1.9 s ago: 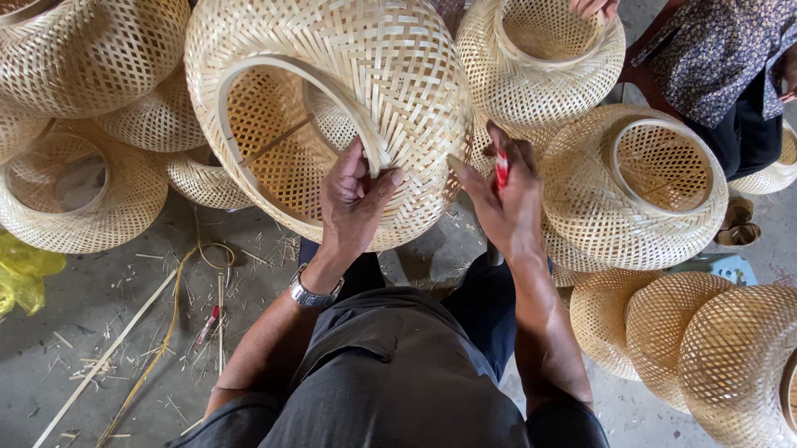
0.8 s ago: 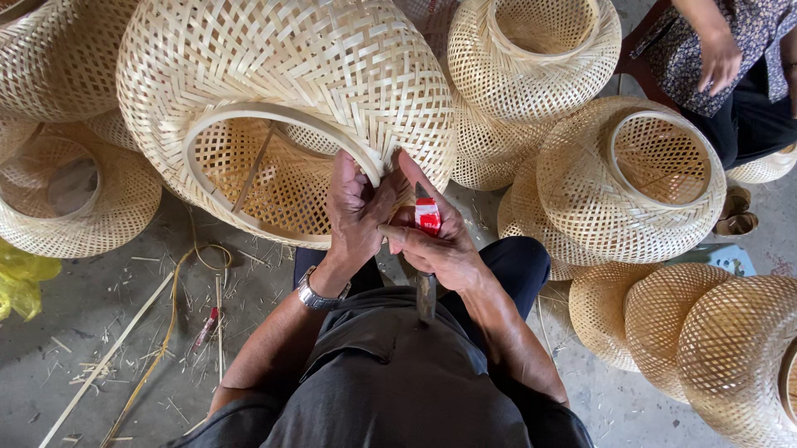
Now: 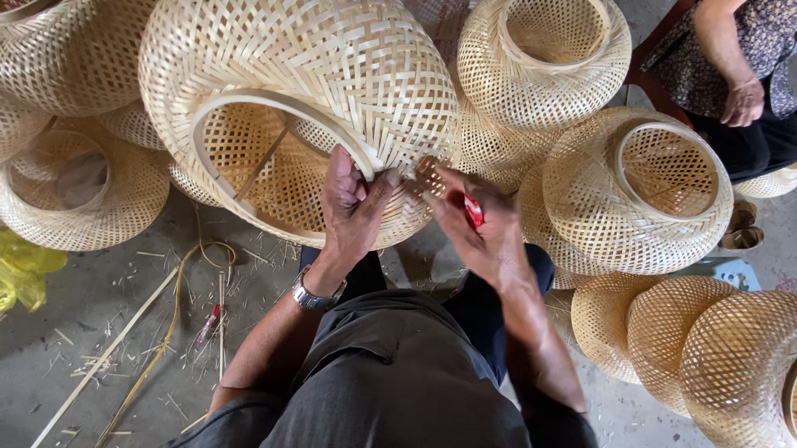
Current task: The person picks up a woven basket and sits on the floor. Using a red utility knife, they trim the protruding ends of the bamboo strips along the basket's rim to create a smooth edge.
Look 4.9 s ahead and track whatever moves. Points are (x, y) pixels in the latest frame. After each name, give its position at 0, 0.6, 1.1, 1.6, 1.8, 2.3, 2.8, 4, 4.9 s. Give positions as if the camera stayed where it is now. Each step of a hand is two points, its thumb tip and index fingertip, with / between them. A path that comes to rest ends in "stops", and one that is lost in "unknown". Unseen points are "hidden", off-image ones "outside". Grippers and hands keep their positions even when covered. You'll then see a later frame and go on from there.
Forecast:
woven bamboo basket: (300, 109) (323, 113) (323, 115) (319, 113) (329, 116) (325, 108) (313, 104) (335, 121) (328, 123)
red utility knife: (474, 214) (446, 158) (434, 160) (483, 135) (494, 121) (497, 150) (472, 178) (448, 208) (435, 190)
left hand: (394, 174)/(377, 138) (404, 169)/(394, 126) (401, 167)/(396, 132) (395, 167)/(386, 128) (366, 136)/(384, 155) (361, 85)/(369, 58) (369, 97)/(374, 72) (391, 135)/(402, 120) (390, 141)/(400, 136)
right hand: (434, 204)/(434, 201) (423, 187)/(402, 150) (424, 178)/(397, 150) (432, 145)/(441, 96) (439, 134)/(471, 69) (445, 157)/(482, 94) (429, 178)/(463, 120) (414, 216)/(411, 168) (404, 204)/(402, 167)

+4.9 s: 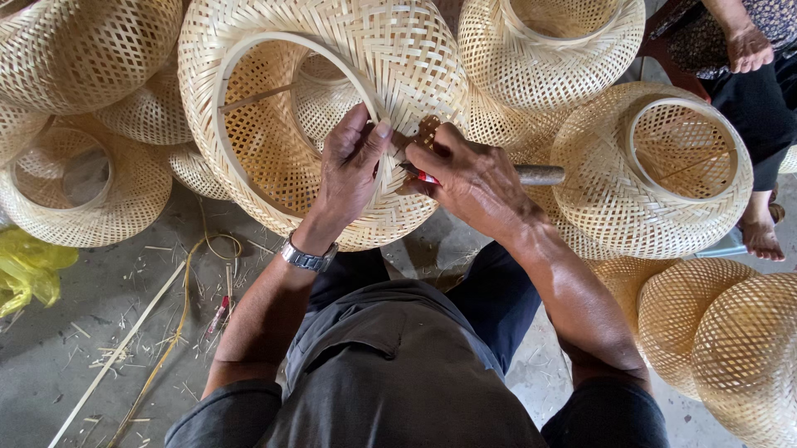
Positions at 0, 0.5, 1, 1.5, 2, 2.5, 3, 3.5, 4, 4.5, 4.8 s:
red utility knife: (435, 178) (492, 177) (470, 188) (449, 198) (464, 183) (449, 174) (444, 170) (441, 172) (430, 176) (429, 171) (432, 177)
left hand: (387, 127)/(398, 123) (386, 159)/(380, 97) (408, 179)/(384, 108) (417, 176)/(385, 125) (416, 172)/(390, 102) (421, 170)/(391, 108) (419, 173)/(390, 106) (419, 173)/(398, 103) (405, 171)/(383, 101) (402, 172)/(378, 100) (383, 164)/(367, 91)
right hand: (404, 192)/(401, 154) (454, 165)/(472, 133) (500, 182)/(496, 150) (442, 204)/(456, 176) (456, 187)/(464, 156) (444, 184)/(456, 164) (443, 187)/(456, 160) (438, 187)/(448, 162) (444, 186)/(442, 163) (441, 190)/(441, 153) (442, 186)/(443, 171)

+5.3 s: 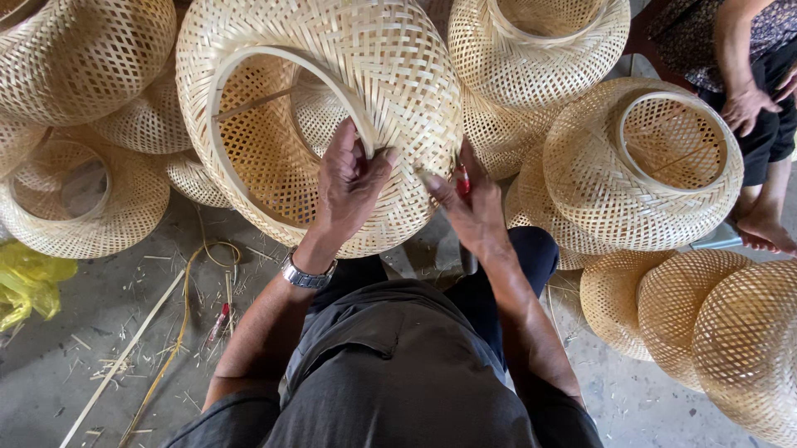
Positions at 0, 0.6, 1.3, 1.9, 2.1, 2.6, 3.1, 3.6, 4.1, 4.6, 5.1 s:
woven bamboo basket: (320, 115) (323, 111) (327, 116) (313, 123) (309, 122) (307, 121) (307, 119) (305, 120) (301, 119) stops
red utility knife: (463, 187) (468, 198) (472, 223) (467, 210) (444, 203) (438, 195) (432, 190) (435, 189) (435, 179) (435, 176) (435, 171)
left hand: (393, 150)/(385, 122) (384, 142)/(386, 154) (411, 171)/(397, 109) (402, 182)/(386, 125) (404, 184)/(392, 130) (410, 179)/(399, 126) (406, 185)/(395, 125) (411, 180)/(389, 126) (390, 175)/(379, 119) (392, 176)/(392, 128) (395, 172)/(393, 130)
right hand: (430, 172)/(468, 133) (432, 190)/(466, 144) (458, 208)/(443, 199) (468, 214)/(471, 190) (445, 211)/(457, 186) (446, 205)/(453, 178) (443, 201)/(448, 174) (432, 204)/(441, 177) (433, 193)/(436, 173) (427, 194)/(428, 175) (431, 181)/(432, 175)

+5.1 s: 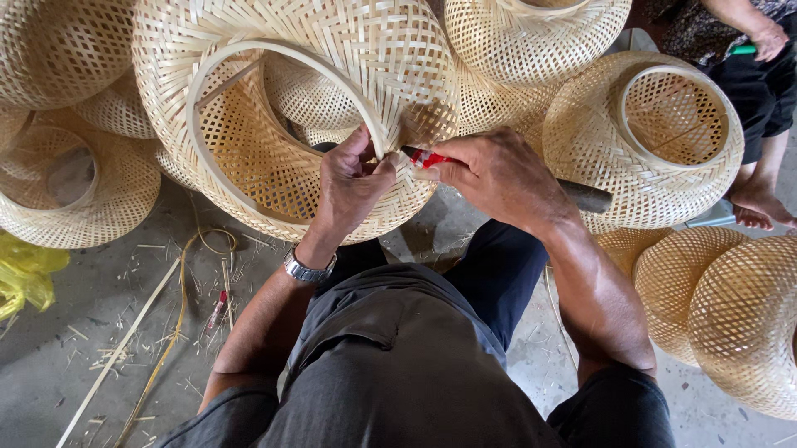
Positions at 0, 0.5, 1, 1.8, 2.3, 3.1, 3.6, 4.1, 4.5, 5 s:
woven bamboo basket: (295, 102) (297, 101) (297, 99) (276, 98) (316, 103) (319, 105) (282, 93) (268, 93) (259, 97) (252, 100)
red utility knife: (435, 159) (428, 154) (425, 154) (399, 158) (477, 163) (473, 175) (472, 239) (422, 179) (404, 181) (468, 158)
left hand: (393, 161)/(391, 117) (394, 156)/(393, 119) (394, 151)/(394, 115) (367, 133)/(377, 116) (385, 138)/(375, 140) (289, 77)/(322, 74) (349, 82)/(353, 63) (355, 87)/(351, 62) (348, 91)/(345, 69) (337, 104)/(332, 67)
right hand: (430, 170)/(431, 163) (425, 165)/(431, 165) (422, 162)/(422, 161) (403, 181)/(417, 146) (454, 153)/(463, 148) (435, 184)/(462, 133) (481, 168)/(473, 144) (418, 185)/(437, 138) (393, 188)/(418, 133) (449, 140)/(465, 106)

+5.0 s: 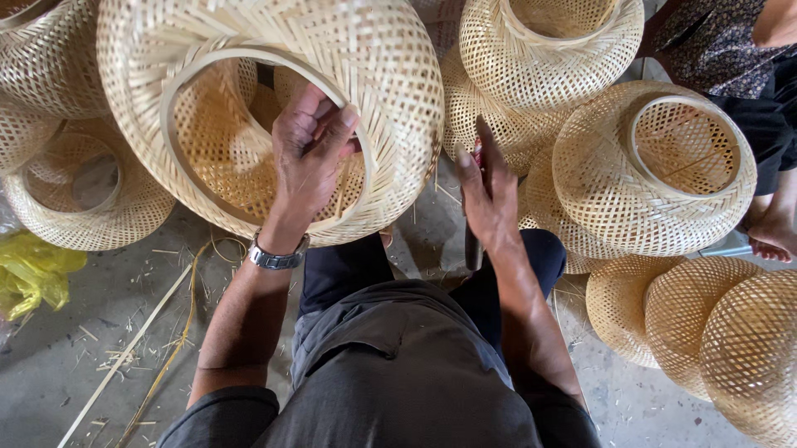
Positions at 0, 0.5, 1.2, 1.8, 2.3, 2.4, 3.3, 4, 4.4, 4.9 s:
woven bamboo basket: (271, 106) (304, 114) (303, 117) (304, 116) (311, 116) (316, 116) stops
red utility knife: (478, 168) (467, 165) (448, 191) (448, 189) (475, 187) (502, 164) (473, 175) (444, 171) (439, 164) (528, 218)
left hand: (353, 112)/(349, 76) (378, 137)/(376, 94) (391, 152)/(384, 101) (390, 155)/(386, 105) (394, 157)/(390, 107) (395, 160)/(393, 111) (402, 157)/(388, 120) (401, 161)/(381, 107) (403, 162)/(389, 115) (402, 162)/(391, 118)
right hand: (460, 150)/(477, 118) (430, 165)/(452, 118) (425, 181)/(438, 167) (415, 185)/(424, 155) (445, 171)/(449, 150) (468, 154)/(485, 121) (430, 179)/(463, 122) (442, 178)/(457, 129) (432, 174)/(443, 117) (433, 166)/(427, 133)

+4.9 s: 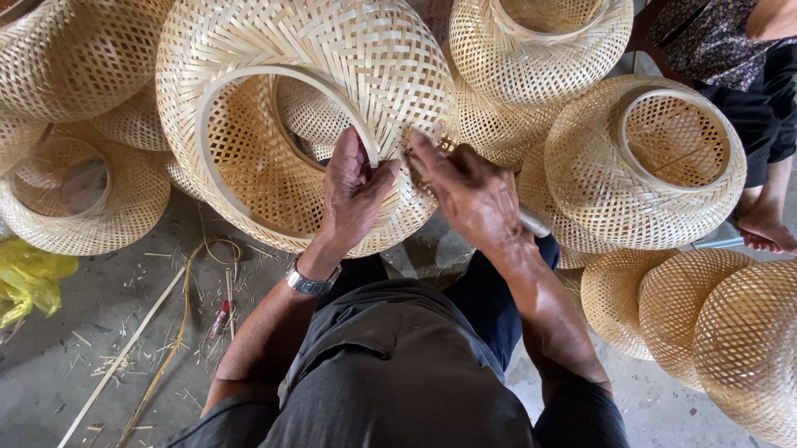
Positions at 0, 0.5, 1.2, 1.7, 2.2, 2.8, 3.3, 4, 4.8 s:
woven bamboo basket: (308, 117) (309, 116) (319, 108) (321, 109) (321, 111) (304, 106) (315, 111) (320, 109) (313, 100)
red utility knife: (521, 217) (488, 196) (443, 166) (433, 163) (494, 244) (464, 236) (429, 195) (422, 201) (474, 173)
left hand: (395, 163)/(383, 119) (358, 145)/(361, 166) (359, 129)/(353, 88) (365, 134)/(364, 96) (358, 143)/(362, 110) (376, 139)/(387, 106) (384, 141)/(397, 121) (396, 153)/(403, 128) (385, 148)/(375, 102)
right hand: (425, 167)/(419, 133) (478, 133)/(485, 105) (439, 174)/(455, 120) (436, 168)/(428, 124) (488, 138)/(496, 101) (459, 159)/(459, 130) (430, 194)/(416, 152) (425, 200)/(423, 161) (441, 170)/(472, 127)

